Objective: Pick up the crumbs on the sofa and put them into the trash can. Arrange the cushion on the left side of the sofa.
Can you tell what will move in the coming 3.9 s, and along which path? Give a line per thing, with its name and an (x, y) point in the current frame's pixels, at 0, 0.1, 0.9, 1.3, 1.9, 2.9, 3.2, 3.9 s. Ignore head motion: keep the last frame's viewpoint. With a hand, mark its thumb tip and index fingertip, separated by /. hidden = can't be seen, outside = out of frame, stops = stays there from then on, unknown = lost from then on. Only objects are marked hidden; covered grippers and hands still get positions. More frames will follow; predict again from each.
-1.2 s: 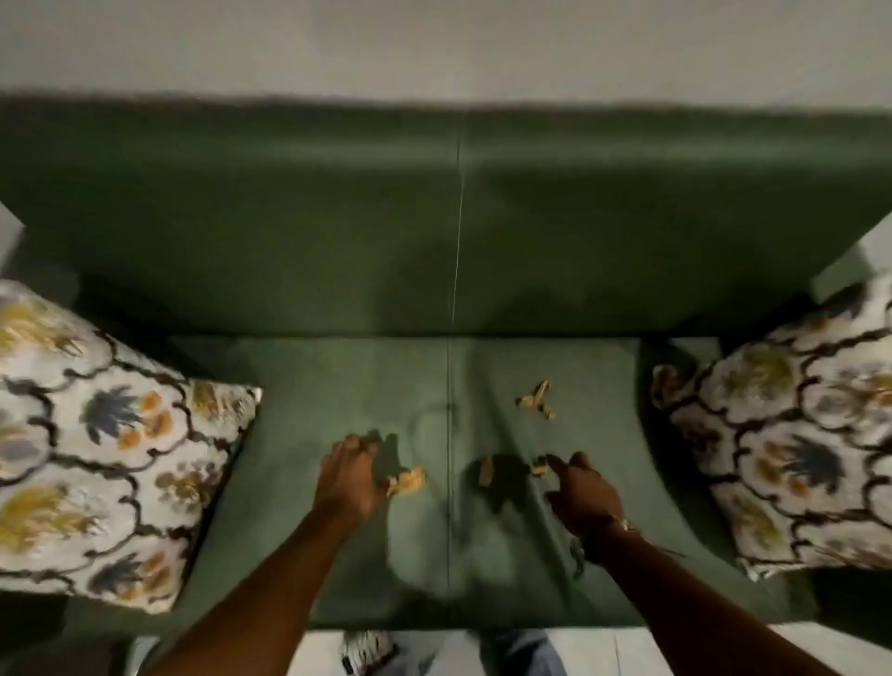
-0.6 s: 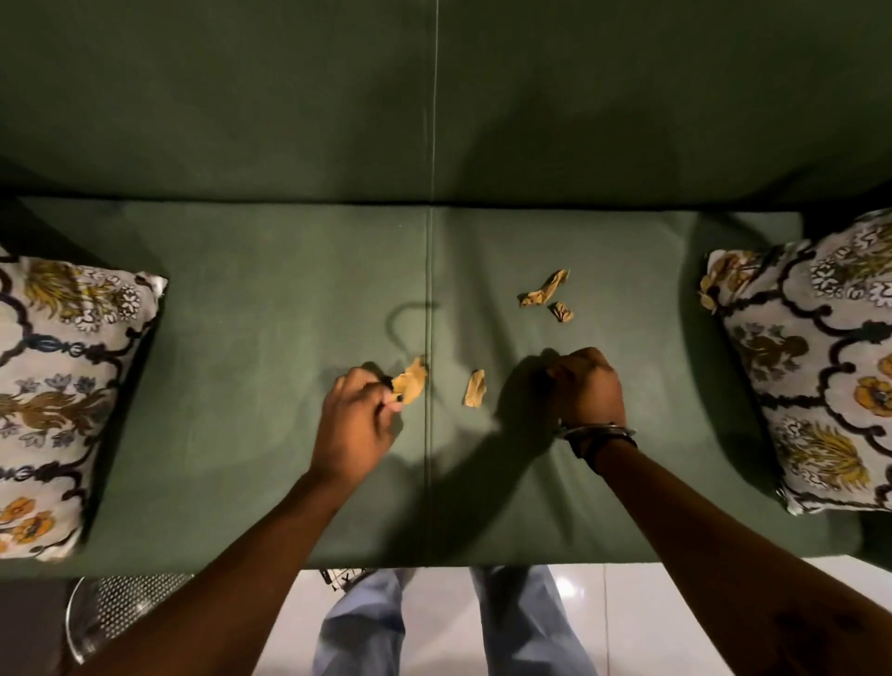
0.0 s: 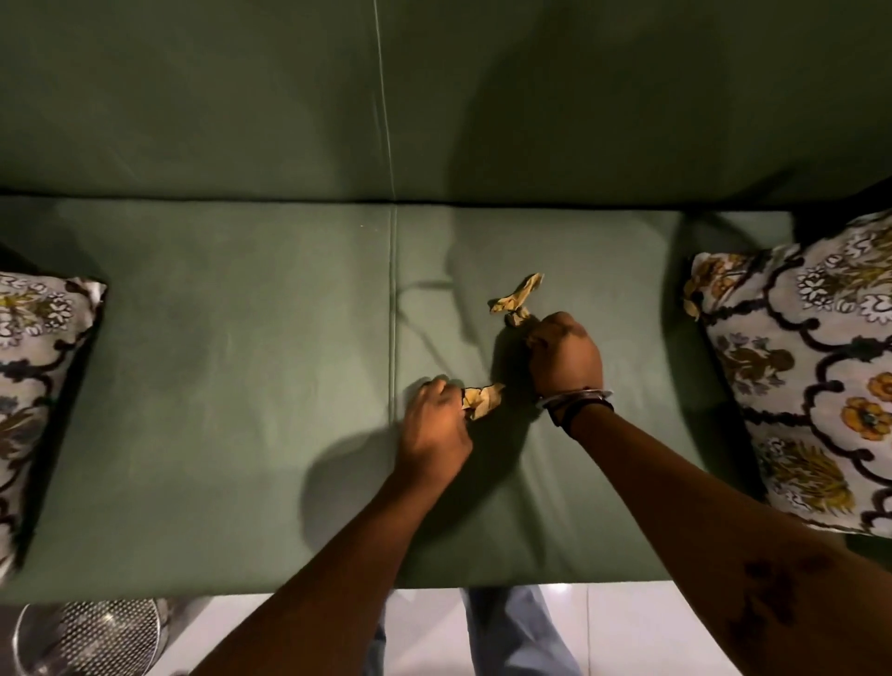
long yellow scrap: (517, 295) (517, 295) (517, 295) (517, 295) (545, 303) hidden hidden hidden
floral cushion: (35, 383) (35, 383) (35, 383) (35, 383) (35, 383) (35, 383) (35, 383) (21, 118)
left hand: (457, 402)/(459, 385) (447, 412)/(449, 404) (33, 674)/(48, 672) (279, 491)/(285, 482) (538, 320)/(529, 304) outside outside outside
right hand: (540, 336)/(532, 332) (523, 365)/(511, 361) (53, 651)/(69, 636) (420, 415)/(419, 401) (698, 290)/(697, 273) (18, 671)/(42, 641) outside outside/(5, 148)

